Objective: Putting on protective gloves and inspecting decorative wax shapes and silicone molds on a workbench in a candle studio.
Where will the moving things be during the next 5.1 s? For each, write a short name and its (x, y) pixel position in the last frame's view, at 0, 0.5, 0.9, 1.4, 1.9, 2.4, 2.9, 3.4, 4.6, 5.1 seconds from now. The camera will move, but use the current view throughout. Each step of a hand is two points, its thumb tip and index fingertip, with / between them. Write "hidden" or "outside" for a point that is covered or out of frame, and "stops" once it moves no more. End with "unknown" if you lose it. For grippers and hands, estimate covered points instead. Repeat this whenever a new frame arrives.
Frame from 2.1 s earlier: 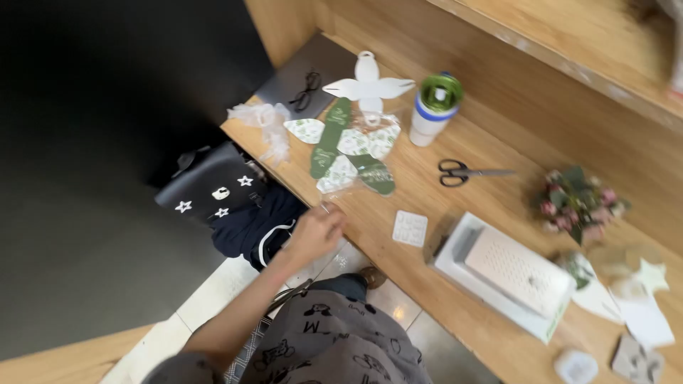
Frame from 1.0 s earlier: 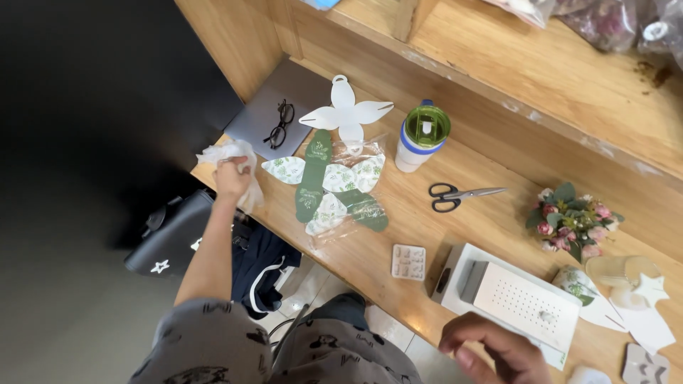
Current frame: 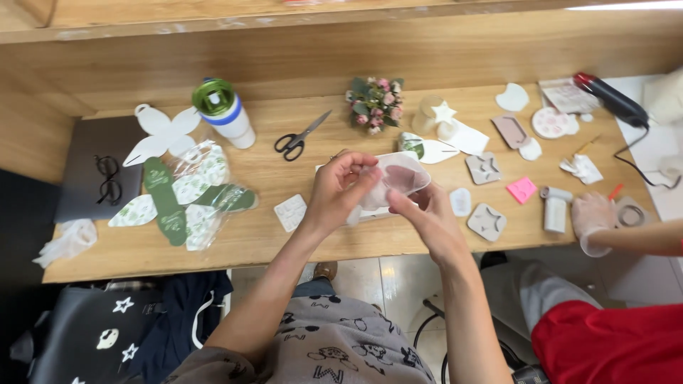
translucent disposable glove: (391, 181) (599, 313) (592, 272) (448, 222) (425, 200) (444, 197) (431, 214) (442, 204) (460, 238) (486, 264)
left hand: (379, 175)/(377, 166) (494, 300)/(505, 307) outside (425, 207)/(420, 185) (408, 189)/(411, 180) (417, 180)/(421, 181) (433, 200)/(432, 196) (428, 238)/(450, 169) (435, 229)/(451, 190) unknown
right hand: (393, 192)/(389, 185) (524, 273)/(526, 260) unknown

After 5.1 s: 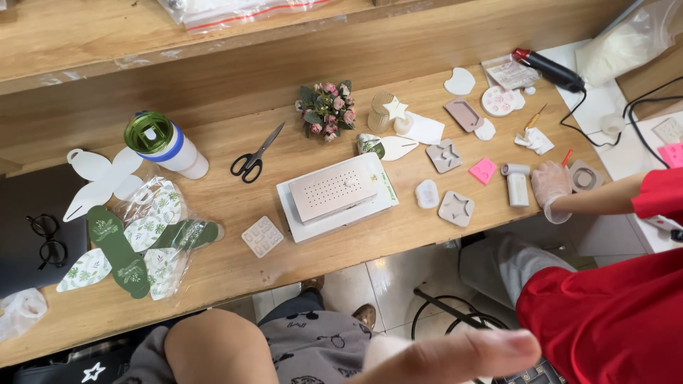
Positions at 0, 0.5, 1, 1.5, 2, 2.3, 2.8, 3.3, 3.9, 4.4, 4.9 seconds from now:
translucent disposable glove: (425, 238) (460, 275) (382, 191) (391, 175) (364, 186) (366, 188) (374, 185) (400, 175) (399, 157) (367, 132) (374, 160)

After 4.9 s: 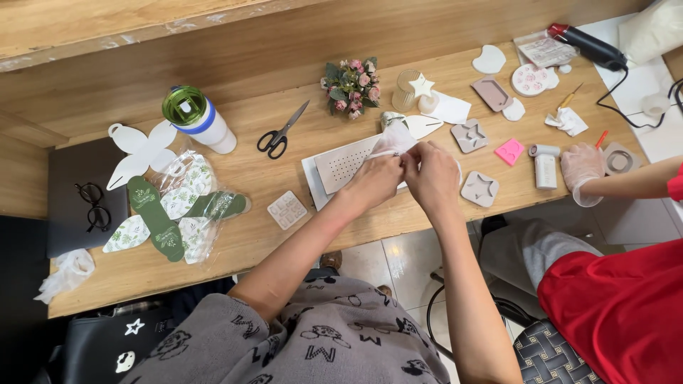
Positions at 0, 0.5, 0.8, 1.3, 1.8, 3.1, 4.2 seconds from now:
translucent disposable glove: (393, 141) (401, 143) (389, 147) (383, 140) (385, 163) (352, 143) (363, 167)
left hand: (399, 170)/(400, 172) (398, 144)/(407, 139) (385, 160)/(398, 151) (411, 135)/(396, 139) (374, 135)/(398, 150) (341, 123)/(359, 106) (349, 115)/(411, 112)
right hand: (406, 157)/(411, 160) (379, 176)/(392, 173) (378, 175)/(386, 182) (380, 181)/(385, 192) (423, 140)/(433, 141) (350, 187)/(358, 181) (391, 168)/(376, 160)

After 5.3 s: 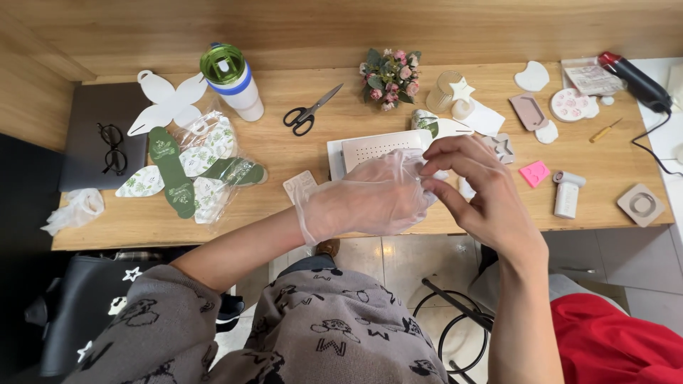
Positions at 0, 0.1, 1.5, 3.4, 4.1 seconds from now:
translucent disposable glove: (368, 197) (365, 196) (309, 200) (141, 185) (370, 205)
translucent disposable glove: (75, 210) (75, 210) (75, 210) (169, 134) (439, 192)
left hand: (418, 208)/(393, 198) (415, 206)/(390, 198) (357, 207)/(338, 195) (170, 137)/(158, 138) (418, 171)/(418, 171)
right hand: (425, 179)/(427, 180) (420, 180)/(422, 181) (328, 175)/(324, 173) unknown

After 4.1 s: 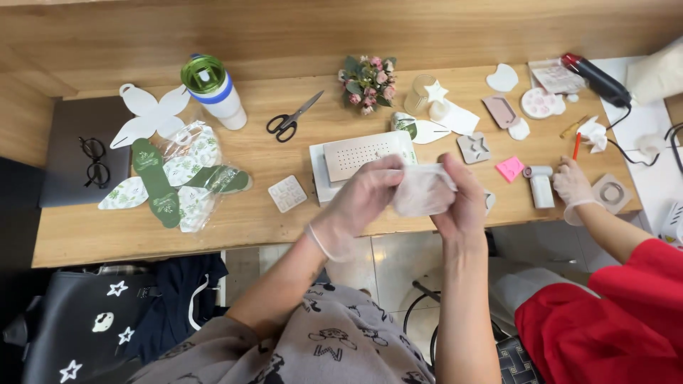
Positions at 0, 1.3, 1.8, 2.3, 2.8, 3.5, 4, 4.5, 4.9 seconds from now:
translucent disposable glove: (357, 205) (343, 160) (372, 191) (363, 184) (360, 170) (370, 175) (376, 189) (386, 212) (378, 171)
translucent disposable glove: (424, 190) (442, 143) (428, 182) (415, 198) (437, 182) (438, 175) (459, 180) (488, 187) (435, 154)
left hand: (402, 170)/(402, 170) (389, 166)/(412, 147) (443, 206)/(441, 190) (420, 204)/(424, 180) (415, 180)/(419, 154) (422, 214)/(450, 145) unknown
right hand: (454, 156)/(447, 169) (513, 114)/(493, 129) (440, 126)/(433, 135) (433, 245)/(425, 241) (464, 184)/(477, 174) (462, 149)/(469, 134) unknown

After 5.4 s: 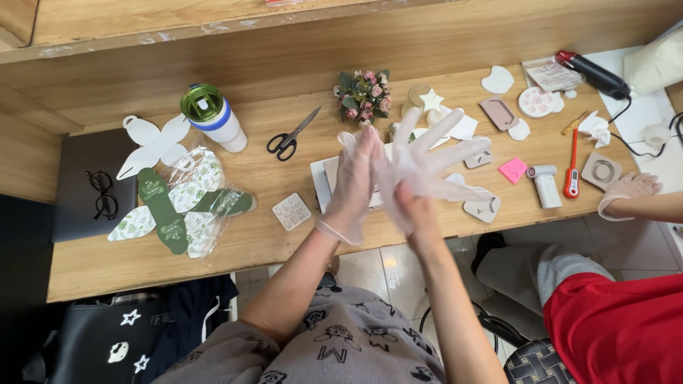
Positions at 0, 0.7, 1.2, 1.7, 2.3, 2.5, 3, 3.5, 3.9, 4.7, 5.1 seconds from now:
translucent disposable glove: (352, 187) (351, 177) (351, 161) (363, 156) (375, 157) (382, 171) (371, 196) (376, 213) (378, 190) (384, 199) (399, 205)
translucent disposable glove: (418, 169) (395, 185) (416, 168) (414, 212) (406, 197) (374, 212) (410, 182) (415, 169) (418, 167) (406, 174) (447, 158)
left hand: (372, 129)/(381, 151) (427, 182)/(427, 167) (397, 141)/(404, 146) (430, 138)/(424, 156) (434, 148)/(425, 149) (441, 186)/(439, 193) (431, 202)/(409, 199) (409, 191)/(407, 195) (424, 162)/(413, 168) (405, 181)/(406, 181) (431, 181)/(428, 177)
right hand: (402, 180)/(393, 178) (416, 167)/(418, 168) (447, 166)/(445, 164) (440, 158)/(427, 164) (428, 201)/(424, 226) (406, 231)/(407, 236) (407, 206)/(406, 193) (417, 186)/(410, 178) (414, 193)/(401, 184) (401, 191)/(394, 191) (473, 152)/(446, 142)

